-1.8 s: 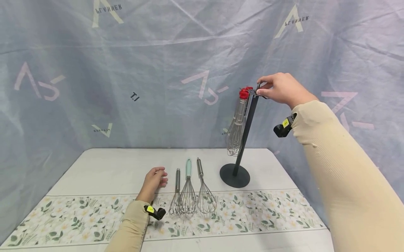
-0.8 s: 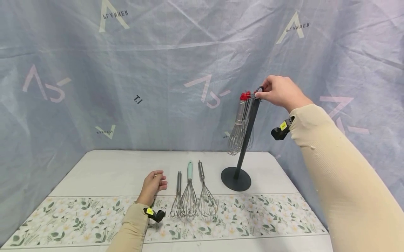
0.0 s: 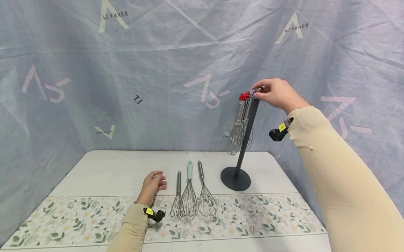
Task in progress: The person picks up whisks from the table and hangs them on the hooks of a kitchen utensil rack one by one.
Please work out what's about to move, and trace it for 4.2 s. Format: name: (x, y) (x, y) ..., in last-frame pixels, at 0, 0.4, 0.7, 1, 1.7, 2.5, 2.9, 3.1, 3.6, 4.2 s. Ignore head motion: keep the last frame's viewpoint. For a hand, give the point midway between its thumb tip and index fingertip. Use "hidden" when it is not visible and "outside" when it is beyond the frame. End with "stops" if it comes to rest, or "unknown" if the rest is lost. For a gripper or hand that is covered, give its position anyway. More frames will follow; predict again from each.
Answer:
small steel whisk: (178, 196) (178, 196) (178, 196) (178, 196) (179, 195) (174, 177) (180, 164) (185, 156) (201, 146) (220, 137)
left hand: (162, 173) (162, 174) (168, 173) (178, 175) (179, 185) (177, 166) (183, 153) (189, 145) (204, 134) (225, 127)

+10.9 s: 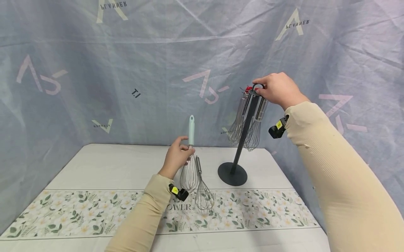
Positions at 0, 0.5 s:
mint-handled whisk: (191, 154) (195, 145)
left hand: (192, 143) (197, 135)

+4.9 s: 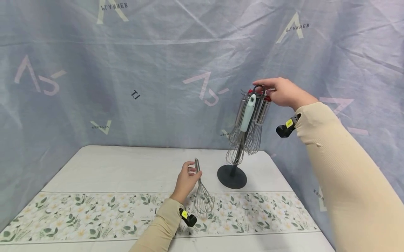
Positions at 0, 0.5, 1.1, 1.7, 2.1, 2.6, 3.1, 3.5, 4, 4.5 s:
large steel whisk: (200, 185) (200, 185) (200, 185) (203, 184) (202, 183) (201, 178) (200, 171) (200, 166) (201, 160) (207, 151)
left hand: (199, 167) (200, 173) (201, 176) (200, 171) (199, 171) (199, 162) (199, 155) (200, 150) (201, 143) (211, 136)

